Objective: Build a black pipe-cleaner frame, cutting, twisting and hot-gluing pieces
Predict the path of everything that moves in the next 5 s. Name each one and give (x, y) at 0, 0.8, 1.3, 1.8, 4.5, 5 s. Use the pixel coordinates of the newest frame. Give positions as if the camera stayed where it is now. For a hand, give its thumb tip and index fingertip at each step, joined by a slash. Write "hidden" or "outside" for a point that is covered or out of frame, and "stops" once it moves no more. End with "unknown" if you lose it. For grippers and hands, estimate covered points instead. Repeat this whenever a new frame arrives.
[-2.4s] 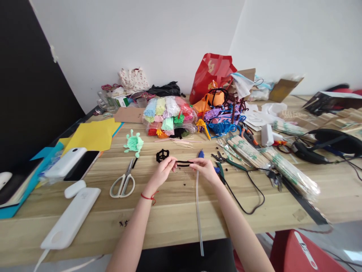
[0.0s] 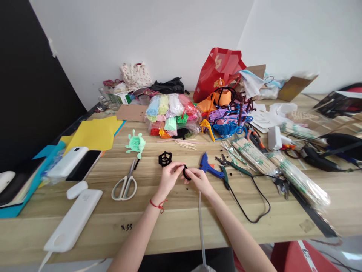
left hand: (183, 167)/(185, 164) (183, 168)/(184, 166) (185, 170)/(186, 167) (186, 169)/(187, 170) stops

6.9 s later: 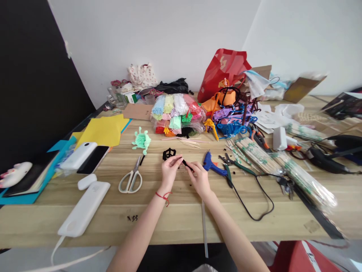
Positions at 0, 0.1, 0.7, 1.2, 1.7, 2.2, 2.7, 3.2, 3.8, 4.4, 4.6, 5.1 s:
left hand: (183, 160)/(181, 156) (183, 160)/(181, 156) (185, 161)/(184, 158) (187, 162)/(185, 159) (186, 161)/(183, 162) (182, 158)/(180, 161) (182, 158)/(180, 162) (181, 157)/(178, 163) (181, 158)/(179, 163) (181, 158)/(178, 163) (180, 157)/(176, 159) (178, 158)/(175, 158)
right hand: (188, 169)/(185, 163) (188, 168)/(185, 163) (189, 169)/(186, 166) (191, 168)/(187, 165) (190, 168)/(187, 163) (190, 167)/(187, 165) (192, 167)/(188, 165) (191, 167)/(188, 168) (191, 168)/(188, 164) (191, 168)/(189, 168) (189, 168)/(187, 169) (186, 170)/(185, 171)

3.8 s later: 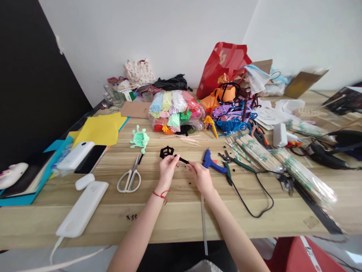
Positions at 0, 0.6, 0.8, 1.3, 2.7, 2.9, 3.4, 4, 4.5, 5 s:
folded black pipe cleaner: (183, 160) (183, 160) (182, 161) (181, 161) (183, 157) (184, 157) (185, 159) (203, 147) (185, 160) (185, 159)
left hand: (180, 157)/(177, 162) (180, 157)/(177, 162) (178, 156)/(175, 157) (177, 157)/(174, 157) (180, 157)/(181, 160) (179, 156)/(181, 161) (181, 159)/(182, 167) (178, 157)/(187, 157) (183, 160)/(184, 164) (149, 142)/(148, 141)
right hand: (190, 166)/(187, 163) (190, 166)/(188, 167) (188, 167)/(186, 168) (185, 169)/(184, 170) (189, 165)/(189, 166) (190, 164)/(188, 165) (189, 165)/(189, 166) (207, 155)/(206, 157) (191, 163)/(193, 164) (192, 161)/(193, 164)

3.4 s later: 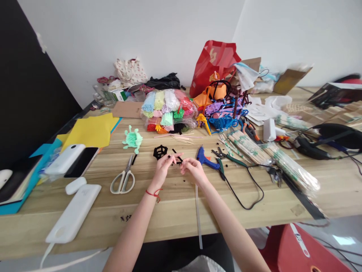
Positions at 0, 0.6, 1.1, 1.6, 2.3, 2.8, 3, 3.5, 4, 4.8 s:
folded black pipe cleaner: (178, 157) (195, 145) (178, 158) (178, 157) hidden hidden hidden hidden hidden hidden
mint green pipe-cleaner figure: (133, 138) (133, 138) (133, 138) (136, 134) (183, 160) (183, 163) (183, 171) (185, 170) (182, 164) (186, 164)
left hand: (174, 157)/(175, 165) (171, 155)/(180, 155) (176, 158)/(177, 162) (142, 142)/(141, 141) (180, 169)/(181, 173) (179, 170)/(176, 149) (176, 170)/(180, 152) (177, 171)/(180, 155) (175, 166)/(179, 160) (182, 168)/(184, 161)
right hand: (182, 163)/(182, 164) (199, 153)/(199, 154) (184, 161)/(186, 162) (184, 159)/(186, 161) (183, 161)/(184, 157) (186, 165)/(184, 158) (184, 174)/(188, 164) (187, 169)/(190, 165) (183, 166)/(183, 159) (187, 164)/(188, 163)

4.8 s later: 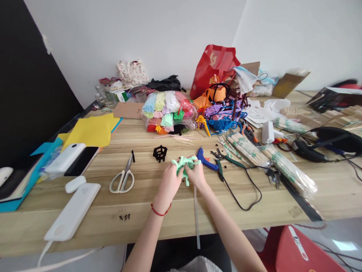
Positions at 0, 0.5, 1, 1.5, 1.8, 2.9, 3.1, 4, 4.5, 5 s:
mint green pipe-cleaner figure: (185, 165) (181, 166) (182, 166) (180, 168) (177, 165) (130, 141) (132, 139) stops
left hand: (181, 169)/(183, 161) (176, 162)/(178, 156) (176, 163)/(180, 159) (177, 163)/(178, 159) (176, 162)/(175, 158) (129, 142)/(129, 142) (133, 142)/(132, 141) (142, 151)/(139, 144) (178, 167)/(175, 158) (172, 163)/(170, 164)
right hand: (186, 165)/(187, 163) (182, 167)/(181, 164) (183, 165)/(184, 164) (183, 165)/(185, 161) (182, 165)/(180, 161) (185, 164)/(183, 159) (187, 165)/(183, 159) (188, 162)/(184, 161) (182, 161)/(182, 159) (200, 154)/(201, 151)

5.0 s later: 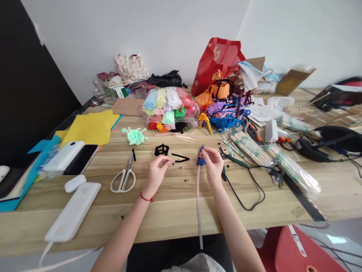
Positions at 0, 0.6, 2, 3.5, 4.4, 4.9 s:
folded black pipe cleaner: (181, 159) (180, 158) (173, 162) (177, 166) (176, 163) (179, 162)
right hand: (203, 153)/(204, 150) (192, 158)/(190, 155) (182, 164)/(181, 166) (182, 172)/(188, 172) (181, 164)/(179, 168) (182, 164)/(183, 161)

